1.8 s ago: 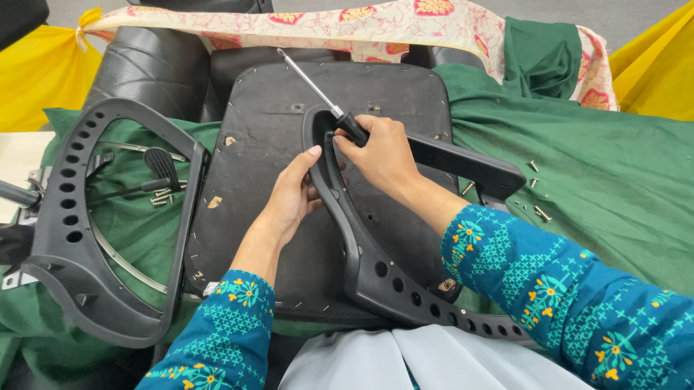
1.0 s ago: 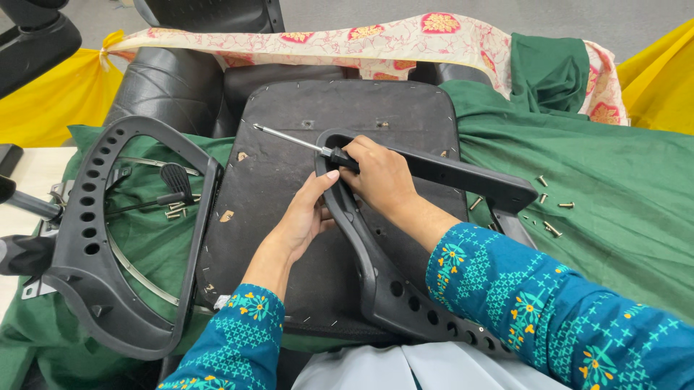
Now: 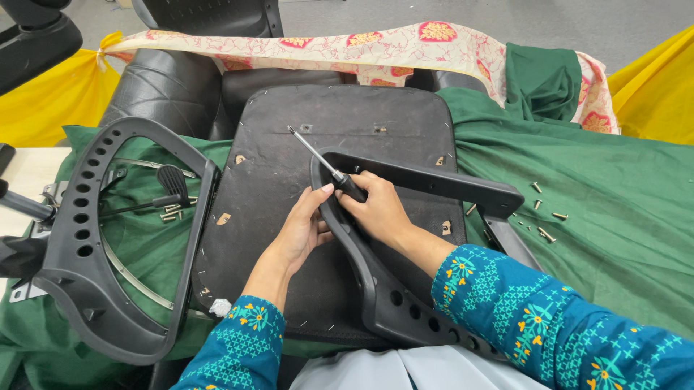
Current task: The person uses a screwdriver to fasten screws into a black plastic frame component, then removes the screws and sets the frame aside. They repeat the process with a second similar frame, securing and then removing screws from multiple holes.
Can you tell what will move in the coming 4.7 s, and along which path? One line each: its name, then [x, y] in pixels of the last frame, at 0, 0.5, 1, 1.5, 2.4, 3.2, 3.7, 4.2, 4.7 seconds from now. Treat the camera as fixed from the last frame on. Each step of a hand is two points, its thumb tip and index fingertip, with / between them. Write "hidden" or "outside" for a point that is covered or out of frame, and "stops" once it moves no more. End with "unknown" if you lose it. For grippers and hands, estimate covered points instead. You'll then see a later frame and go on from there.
black-handled screwdriver: [339, 179] [336, 193] [333, 196] [343, 153] [351, 153] [349, 156] [344, 154] [340, 151] [325, 145]
left hand: [327, 187]/[336, 195] [305, 181]/[336, 190] [307, 188]/[333, 203] stops
right hand: [339, 193]/[337, 179] [335, 209]/[333, 190] [333, 213]/[331, 190] [344, 161]/[350, 131] [347, 141]/[361, 115] [344, 142]/[355, 116] [338, 141]/[351, 115] [332, 141]/[343, 112] [311, 135]/[321, 102]

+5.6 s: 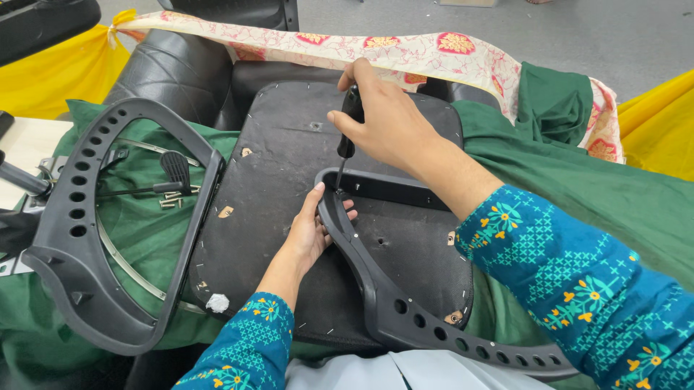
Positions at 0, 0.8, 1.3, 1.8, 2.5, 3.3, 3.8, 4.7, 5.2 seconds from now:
black-handled screwdriver: [348, 136] [343, 141] [342, 140] [339, 144] [344, 137] [345, 141] [337, 144] [327, 140] [325, 143]
right hand: [335, 118]/[349, 86] [328, 109]/[335, 88] [326, 108]/[333, 87] [322, 115]/[326, 94] [324, 111]/[332, 89] [338, 121]/[339, 88] [322, 121]/[323, 83] [310, 101]/[302, 81] [310, 104]/[297, 91]

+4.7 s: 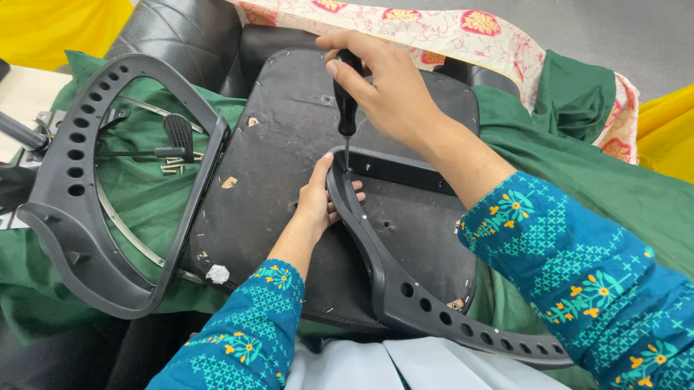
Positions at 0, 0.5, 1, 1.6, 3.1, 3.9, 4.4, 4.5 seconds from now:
black-handled screwdriver: [347, 113] [345, 116] [347, 115] [355, 114] [352, 112] [364, 109] [365, 110] [367, 94]
small silver screw: [347, 171] [348, 171] [349, 171] [350, 171] [345, 163] [366, 151] stops
right hand: [333, 68]/[326, 46] [333, 72]/[319, 56] [333, 74]/[325, 60] [347, 64]/[340, 53] [335, 59]/[345, 56] [345, 68]/[335, 59] [349, 66]/[336, 47] [352, 66]/[339, 42]

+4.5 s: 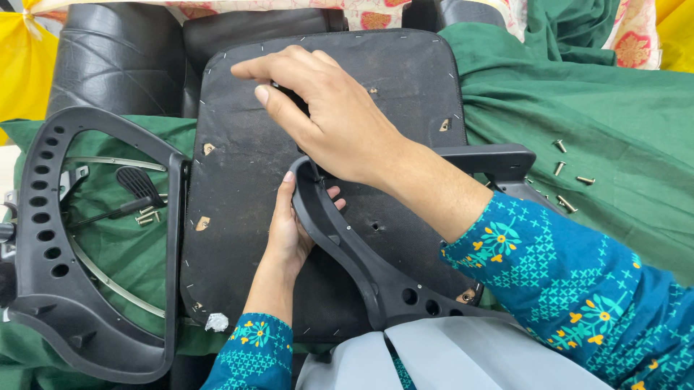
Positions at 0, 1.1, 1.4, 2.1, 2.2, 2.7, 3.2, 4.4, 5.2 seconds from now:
black-handled screwdriver: [297, 119] [301, 136] [300, 138] [302, 155] [303, 158] [299, 167] [326, 144] [420, 188] [535, 160]
black plastic armrest frame with holes: [398, 282] [396, 281] [396, 281] [401, 279] [401, 280] [404, 277] [404, 274] [381, 263] [374, 264]
small silver screw: [321, 180] [320, 183] [321, 187] [320, 195] [320, 199] [317, 209] [318, 204] hidden hidden
left hand: [286, 175]/[322, 179] [284, 174]/[319, 179] [286, 175]/[322, 180] [291, 174]/[322, 181] [292, 175]/[322, 182] [295, 174]/[327, 183] [293, 174]/[326, 181] [287, 168]/[306, 172] [346, 196]/[324, 169]
right hand: [267, 96]/[243, 72] [266, 103]/[255, 86] [273, 96]/[237, 71] [289, 119]/[258, 101] [286, 119]/[254, 95] [277, 138]/[258, 111] [303, 122]/[316, 104] [440, 216]/[424, 204] [500, 168]/[513, 189]

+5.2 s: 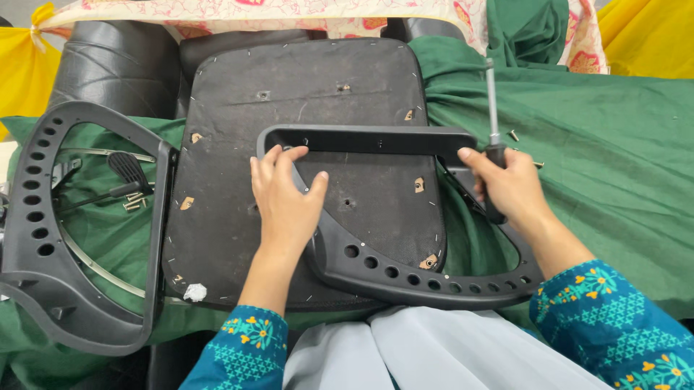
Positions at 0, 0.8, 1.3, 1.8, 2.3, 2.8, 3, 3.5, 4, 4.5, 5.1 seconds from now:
black-handled screwdriver: [494, 146] [497, 151] [499, 149] [489, 146] [495, 138] [490, 136] [455, 177] [429, 195] [411, 211] [408, 223] [412, 237]
black plastic armrest frame with holes: [347, 239] [339, 242] [340, 243] [312, 230] [256, 170] [270, 184] [263, 184] stops
small silver screw: hidden hidden hidden hidden hidden [459, 169] [440, 212] [421, 228] [412, 241] [409, 239] hidden
left hand: [322, 176]/[302, 152] [320, 182]/[314, 167] [314, 234]/[268, 208] [282, 215]/[285, 213] [229, 161]/[232, 164] [262, 176]/[208, 169] [375, 230]/[350, 195] [426, 285]/[391, 251] [424, 279]/[394, 250] [423, 279]/[392, 248] [422, 277]/[402, 242]
right hand: [464, 154]/[477, 174] [485, 163]/[492, 161] [484, 164]/[492, 157] [481, 163]/[485, 158] [487, 156]/[488, 149] [463, 166]/[473, 161] [444, 212]/[452, 207] [425, 229]/[433, 215] [415, 238]/[419, 229] [413, 241]/[416, 229] [423, 251]/[424, 238]

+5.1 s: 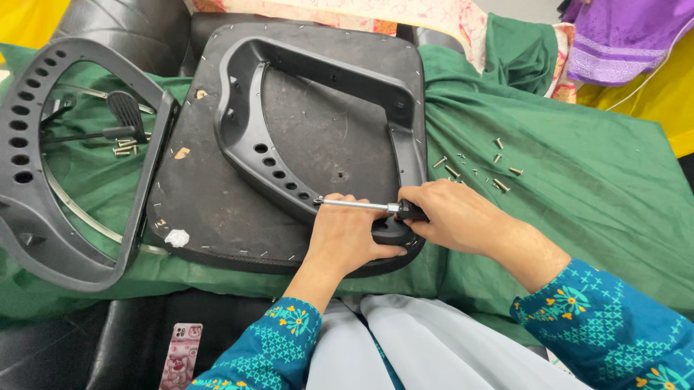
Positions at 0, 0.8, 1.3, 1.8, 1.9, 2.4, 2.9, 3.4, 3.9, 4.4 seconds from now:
black-handled screwdriver: [399, 209] [394, 194] [418, 174] [429, 148] [434, 150] [439, 157] [435, 157] [429, 156] [430, 152] [421, 156]
small silver screw: hidden hidden hidden [377, 208] [377, 208] [389, 209] stops
left hand: [402, 252]/[387, 219] [401, 239]/[386, 214] [402, 236]/[388, 208] [402, 234]/[387, 208] [401, 235]/[385, 209] [405, 237]/[392, 201] [403, 237]/[393, 201] [402, 236]/[387, 205] [402, 233]/[389, 194] [403, 234]/[390, 200]
right hand: [408, 224]/[410, 212] [403, 214]/[404, 206] [429, 202]/[422, 156] [444, 136]/[452, 89] [444, 132]/[452, 84] [440, 137]/[444, 87] [436, 136]/[441, 81] [439, 127]/[439, 74] [433, 124]/[440, 80] [425, 126]/[430, 83]

